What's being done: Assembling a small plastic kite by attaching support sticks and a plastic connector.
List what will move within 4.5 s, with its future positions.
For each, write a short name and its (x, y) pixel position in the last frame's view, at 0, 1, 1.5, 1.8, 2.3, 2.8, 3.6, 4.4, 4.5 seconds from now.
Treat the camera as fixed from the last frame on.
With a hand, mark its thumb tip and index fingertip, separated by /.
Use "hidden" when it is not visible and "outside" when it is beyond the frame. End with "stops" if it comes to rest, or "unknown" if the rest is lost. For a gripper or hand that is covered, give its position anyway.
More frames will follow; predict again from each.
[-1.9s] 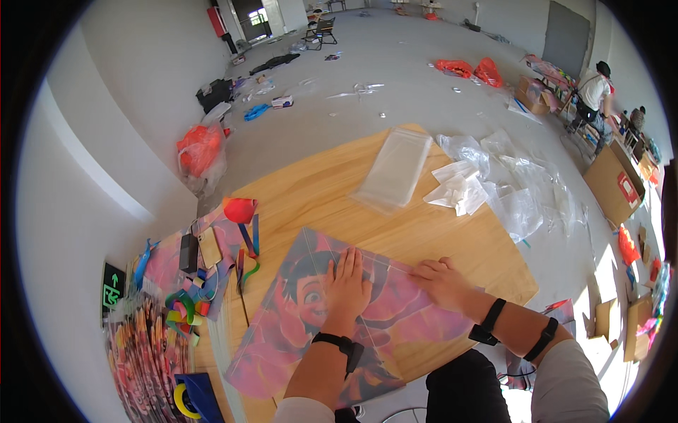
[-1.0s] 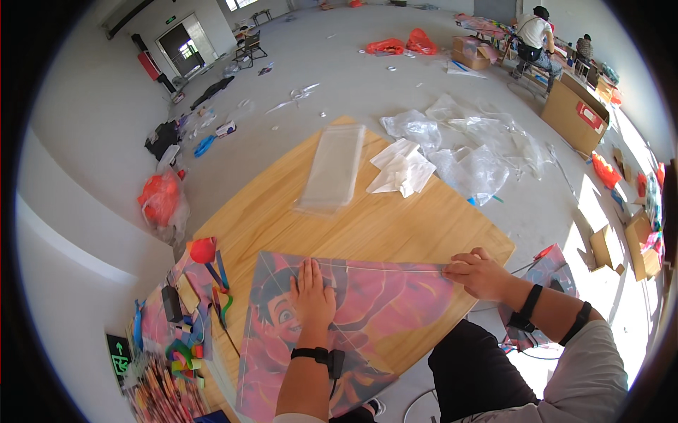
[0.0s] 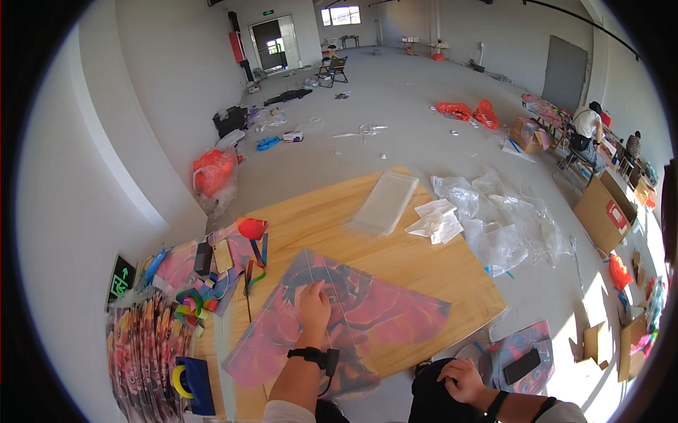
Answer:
left hand: (322, 294)/(320, 280) (336, 305)/(333, 292) (336, 314)/(337, 301) (335, 314)/(336, 303) (334, 310)/(338, 305) (311, 306)/(314, 294) outside/(198, 417) (177, 387)/(194, 392) (178, 386)/(195, 392)
right hand: (449, 381)/(442, 382) (457, 380)/(449, 381) (453, 379)/(447, 380) (454, 381)/(448, 382) (454, 381)/(447, 382) (447, 381)/(441, 381) (448, 369)/(443, 367) (438, 371)/(432, 371) (439, 371)/(433, 371)

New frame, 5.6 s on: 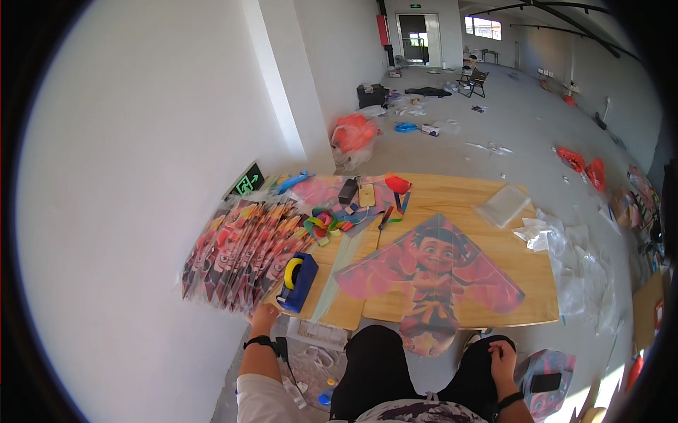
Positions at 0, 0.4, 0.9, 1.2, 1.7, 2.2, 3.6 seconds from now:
piece of clear tape: hidden (337, 322) (469, 321) (486, 317) (489, 278) (474, 262) hidden
left hand: (280, 313)/(274, 314) (348, 320)/(346, 318) (464, 327)/(466, 322) (480, 316)/(479, 307) (485, 280)/(479, 281) (471, 269)/(463, 260) (464, 269)/(455, 262)
right hand: (497, 348)/(493, 346) (485, 342)/(484, 338) (473, 325)/(476, 320) (492, 317)/(496, 314) (494, 277)/(497, 276) (479, 262)/(482, 264) (475, 262)/(482, 263)

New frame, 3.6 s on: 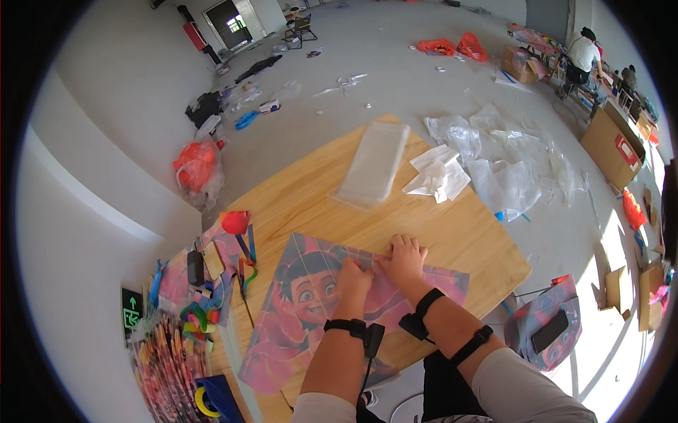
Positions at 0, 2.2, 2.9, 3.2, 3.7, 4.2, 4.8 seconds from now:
pink cartoon-print kite: (326, 309) (348, 306) (340, 316) stops
piece of clear tape: hidden hidden hidden hidden hidden (235, 412) outside
left hand: (372, 268)/(357, 265) outside (218, 404)/(217, 400) (218, 395)/(226, 393) (223, 409)/(231, 410) (238, 414)/(237, 413) outside
right hand: (379, 257)/(389, 252) (389, 272)/(386, 250) (458, 353)/(450, 352) (457, 353)/(448, 354) (454, 357)/(445, 358) (452, 361)/(443, 360) (438, 367)/(431, 362)

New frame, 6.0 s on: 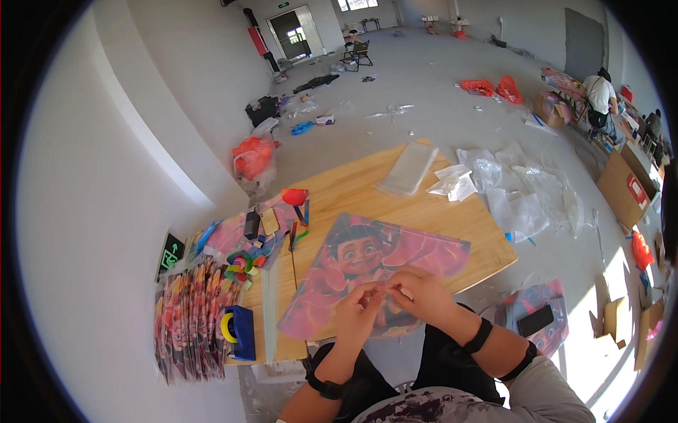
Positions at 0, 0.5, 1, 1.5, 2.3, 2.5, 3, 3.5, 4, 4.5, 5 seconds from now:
piece of clear tape: (385, 289) (405, 251) (399, 238) (399, 239) (396, 239) (395, 239) (395, 240) hidden hidden hidden hidden
left hand: (383, 295)/(382, 286) (402, 257)/(398, 256) (397, 244)/(385, 240) (395, 242)/(382, 239) (394, 242)/(384, 241) (392, 244)/(384, 242) (392, 244)/(385, 244) (392, 248)/(383, 246) (323, 310)/(326, 308) (314, 364)/(315, 362) (364, 354)/(362, 348)
right hand: (392, 291)/(395, 285) (409, 244)/(412, 242) (403, 231)/(406, 230) (401, 234)/(404, 232) (399, 234)/(402, 234) (398, 234)/(401, 235) (396, 236)/(403, 232) (403, 231)/(409, 226) (435, 266)/(438, 246) (444, 269)/(448, 246) (445, 325)/(442, 321)

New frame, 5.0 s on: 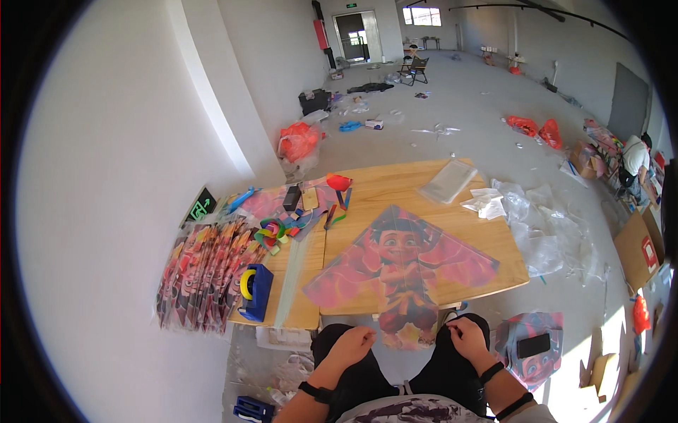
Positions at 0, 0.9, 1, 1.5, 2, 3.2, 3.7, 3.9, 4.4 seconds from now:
rainbow ribbon strip: (334, 217) (334, 217) (334, 217) (334, 217) (334, 217) (319, 232) (390, 345) (400, 357) (404, 361)
left hand: (373, 337)/(372, 332) (422, 304)/(418, 288) (422, 303)/(419, 286) (367, 291)/(363, 274) (319, 261)/(319, 256) (318, 243)/(316, 238) (389, 354)/(389, 330) (398, 368)/(397, 340) (399, 357)/(397, 350)
right hand: (453, 327)/(451, 323) (464, 337)/(460, 336) (465, 337)/(462, 336) (460, 331)/(456, 331) (468, 329)/(462, 329) (458, 330)/(453, 328) (403, 337)/(398, 330) (406, 343)/(403, 339) (406, 365)/(415, 359)

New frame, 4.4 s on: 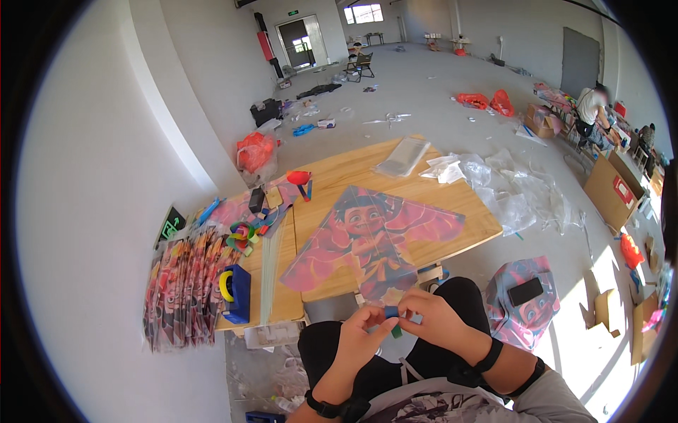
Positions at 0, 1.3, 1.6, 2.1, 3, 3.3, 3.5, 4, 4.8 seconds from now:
rainbow ribbon strip: (394, 319) (439, 327) (440, 325) (425, 309) (395, 326) (396, 337) (392, 337) (410, 350) (419, 335)
left hand: (389, 319)/(386, 313) (251, 262)/(249, 258) (261, 271)/(262, 270) (332, 298)/(340, 299) (398, 333)/(389, 306) (386, 322)/(385, 313) (384, 321)/(383, 315) (229, 305)/(224, 302) (218, 299)/(228, 308)
right hand: (397, 323)/(405, 314) (456, 319)/(459, 314) (456, 320)/(459, 315) (425, 315)/(425, 306) (399, 319)/(398, 313) (395, 326)/(397, 321) (394, 323)/(397, 317) (437, 319)/(440, 318) (444, 310)/(447, 311)

